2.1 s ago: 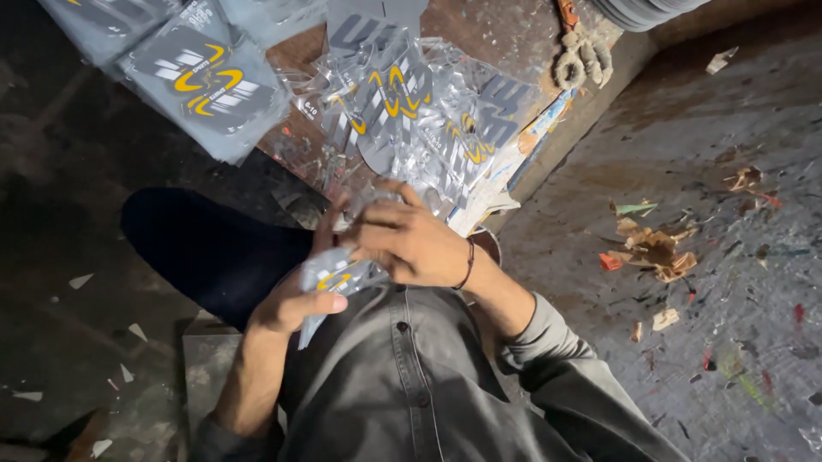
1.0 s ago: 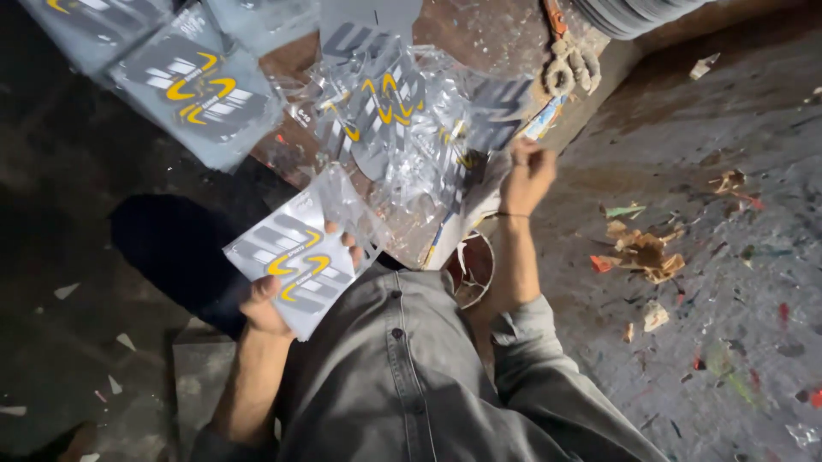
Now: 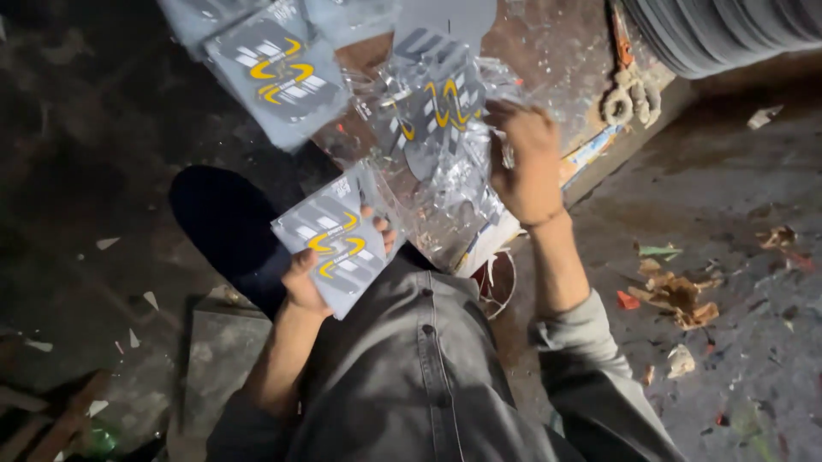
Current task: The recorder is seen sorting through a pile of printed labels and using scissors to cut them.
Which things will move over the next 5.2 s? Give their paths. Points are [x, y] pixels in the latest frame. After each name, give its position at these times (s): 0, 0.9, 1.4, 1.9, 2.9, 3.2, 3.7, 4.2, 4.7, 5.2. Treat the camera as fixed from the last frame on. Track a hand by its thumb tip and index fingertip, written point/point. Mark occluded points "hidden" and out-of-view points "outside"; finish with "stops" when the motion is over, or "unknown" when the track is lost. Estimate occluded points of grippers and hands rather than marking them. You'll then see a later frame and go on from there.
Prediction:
stack of grey and yellow printed labels: [338, 241] [351, 251] [352, 247] [355, 234] [362, 244] [360, 253] [349, 260] [319, 204] [340, 197] [379, 227]
large scissors with cloth-wrapped handles: [625, 67] [625, 67] [616, 78] [593, 114] [436, 285] [423, 301] [418, 299] [458, 292] [442, 301] [445, 294]
left hand: [306, 256]/[367, 210] [321, 272]/[358, 236] [369, 275]/[377, 255] [376, 260]/[376, 239] [386, 266]/[396, 247] [387, 282]/[393, 266] [369, 286]/[380, 260] [331, 215]/[321, 193] [358, 207]/[348, 164] [399, 267]/[394, 215]
right hand: [507, 134]/[494, 113] [385, 277]/[386, 220] [605, 117]/[621, 111] [583, 160]/[575, 153] [434, 256]/[399, 262] [414, 327]/[406, 291] [412, 325]/[418, 304] [461, 342]/[450, 314] [431, 366]/[407, 286] [407, 327]/[421, 260]

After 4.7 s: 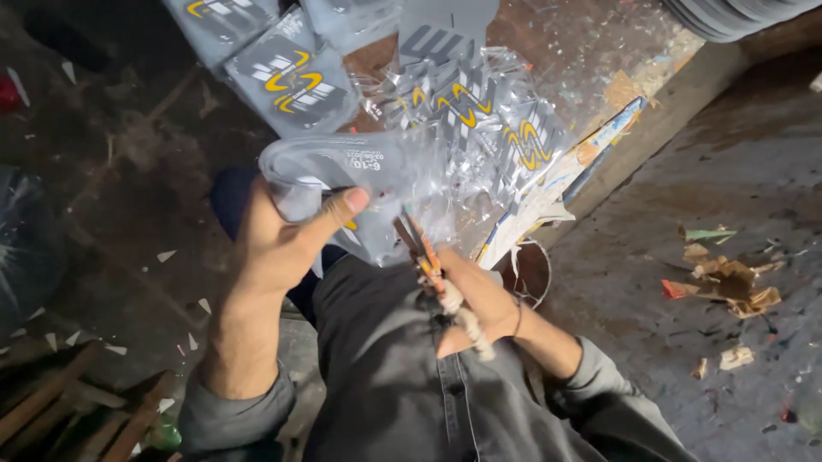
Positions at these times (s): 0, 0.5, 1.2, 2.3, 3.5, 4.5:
stack of grey and yellow printed labels: [344, 190] [383, 218] [385, 236] [198, 156] [337, 191] [328, 162]
large scissors with cloth-wrapped handles: [437, 282] [436, 275] [440, 283] [378, 316] [425, 282] [589, 152]
left hand: [360, 198]/[351, 159] [401, 253]/[396, 204] [401, 265]/[393, 233] [208, 134]/[164, 99] [363, 184]/[340, 161] [318, 141]/[292, 134]
right hand: [445, 353]/[422, 276] [422, 315]/[431, 249] [438, 286]/[438, 265] [450, 381]/[375, 316] [402, 311]/[420, 299] [582, 185]/[601, 188]

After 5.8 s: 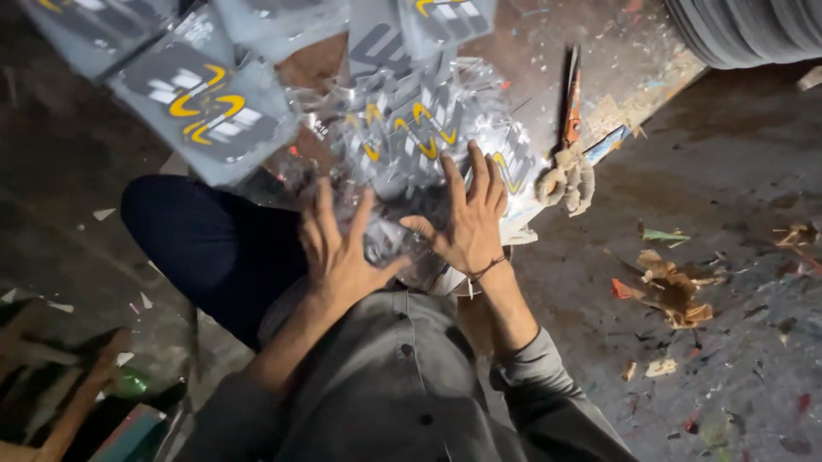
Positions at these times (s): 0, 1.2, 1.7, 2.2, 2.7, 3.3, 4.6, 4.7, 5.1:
stack of grey and yellow printed labels: hidden hidden [327, 301] [308, 315] [264, 312] [268, 293] [278, 366] [268, 387] [252, 342]
loose pile of clear printed labels: [426, 154] [432, 190] [384, 269] stops
left hand: [402, 255]/[359, 190] [321, 274]/[300, 253] [294, 282]/[343, 247] [280, 279]/[359, 283] [241, 347]/[307, 265] [268, 330]/[310, 261] [240, 380]/[318, 304] [224, 406]/[297, 294] [213, 366]/[251, 263]
right hand: [402, 222]/[446, 154] [436, 243]/[417, 221] [332, 350]/[345, 334] [337, 297]/[346, 281] [451, 221]/[410, 186] [301, 390]/[299, 364] [313, 324]/[294, 296] [312, 316]/[296, 284] [379, 224]/[360, 173]

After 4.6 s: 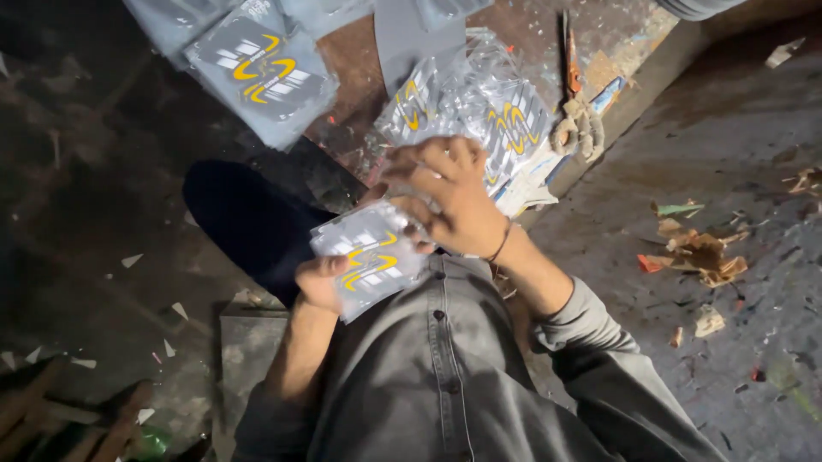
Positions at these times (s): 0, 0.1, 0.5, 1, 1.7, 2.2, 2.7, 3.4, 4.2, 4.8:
stack of grey and yellow printed labels: [369, 261] [370, 263] [341, 244] [334, 223] [362, 233] [366, 237] [351, 237] [386, 221] [337, 233] [334, 263]
left hand: [339, 265]/[399, 212] [336, 271]/[391, 183] [315, 252]/[338, 180] [294, 223]/[320, 148] [286, 246]/[360, 152] [321, 250]/[365, 160] [370, 250]/[382, 157] [400, 258]/[366, 149] [329, 262]/[314, 161] [338, 259]/[355, 167]
right hand: [400, 220]/[386, 189] [401, 211]/[390, 174] [445, 152]/[433, 97] [490, 129]/[481, 130] [453, 188]/[451, 157] [382, 317]/[366, 254] [460, 187]/[475, 123] [517, 175]/[515, 170] [481, 205]/[473, 186] [377, 302]/[317, 236]

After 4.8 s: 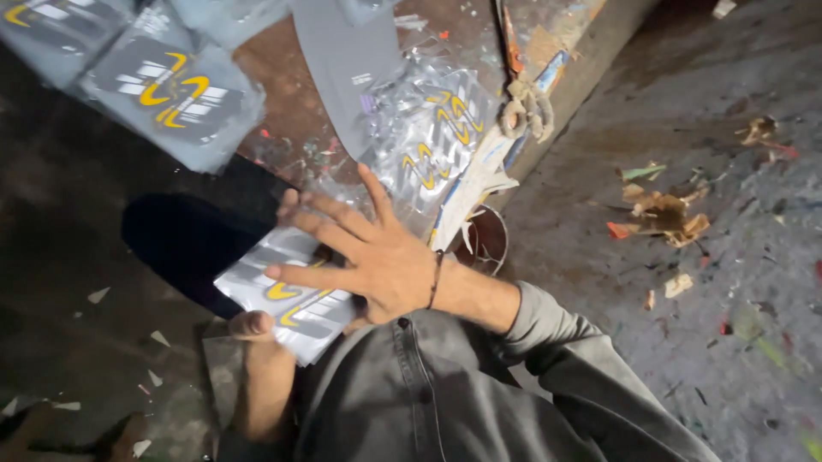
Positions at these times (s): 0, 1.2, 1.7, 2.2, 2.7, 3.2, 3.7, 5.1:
stack of grey and yellow printed labels: [295, 293] [319, 251] [307, 240] [304, 261] [300, 264] [316, 264] stops
left hand: [297, 290]/[308, 189] [288, 276]/[327, 230] [274, 266]/[301, 215] [266, 278]/[292, 188] [290, 296]/[284, 192] [304, 282]/[287, 199] [304, 283]/[299, 214] [303, 281]/[297, 195]
right hand: [349, 324]/[270, 271] [357, 319]/[334, 247] [358, 296]/[340, 244] [361, 295]/[354, 285] [406, 236]/[394, 189] [513, 141]/[510, 128] [460, 172]/[443, 136] [455, 199]/[439, 179]

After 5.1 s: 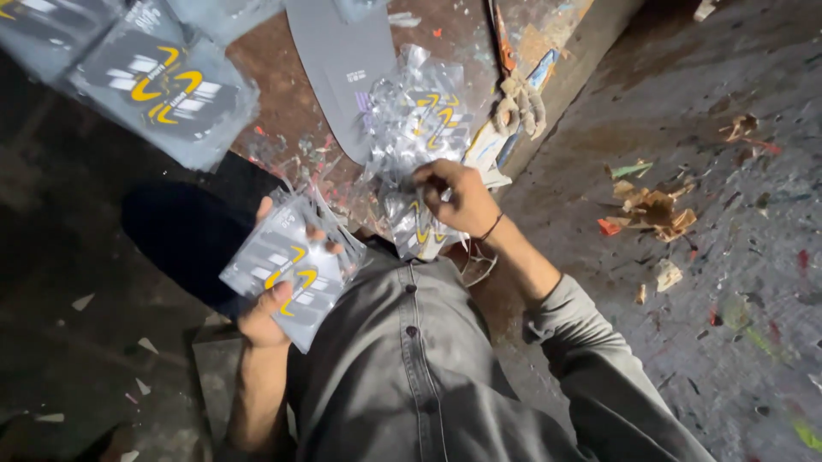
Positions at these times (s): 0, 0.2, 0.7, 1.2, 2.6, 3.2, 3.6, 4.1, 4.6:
stack of grey and yellow printed labels: [292, 272] [302, 268] [310, 256] [321, 245] [272, 285] [290, 272] [287, 272] [287, 270] [286, 265]
loose pile of clear printed labels: [417, 128] [417, 128] [417, 128] [417, 128] [417, 128] [417, 128] [413, 141] [402, 142] [395, 160]
left hand: [282, 287]/[272, 200] [291, 283]/[282, 200] [299, 271]/[288, 189] [327, 262]/[301, 178] [263, 310]/[243, 223] [272, 295]/[273, 207] [261, 294]/[276, 224] [268, 285]/[275, 214] [267, 275]/[268, 203]
right hand: [433, 198]/[416, 180] [432, 247]/[407, 206] [492, 141]/[510, 95] [472, 187]/[475, 180] [464, 190]/[451, 181] [379, 210]/[374, 199] [429, 139]/[461, 108] [419, 135]/[434, 84] [420, 143]/[434, 108]

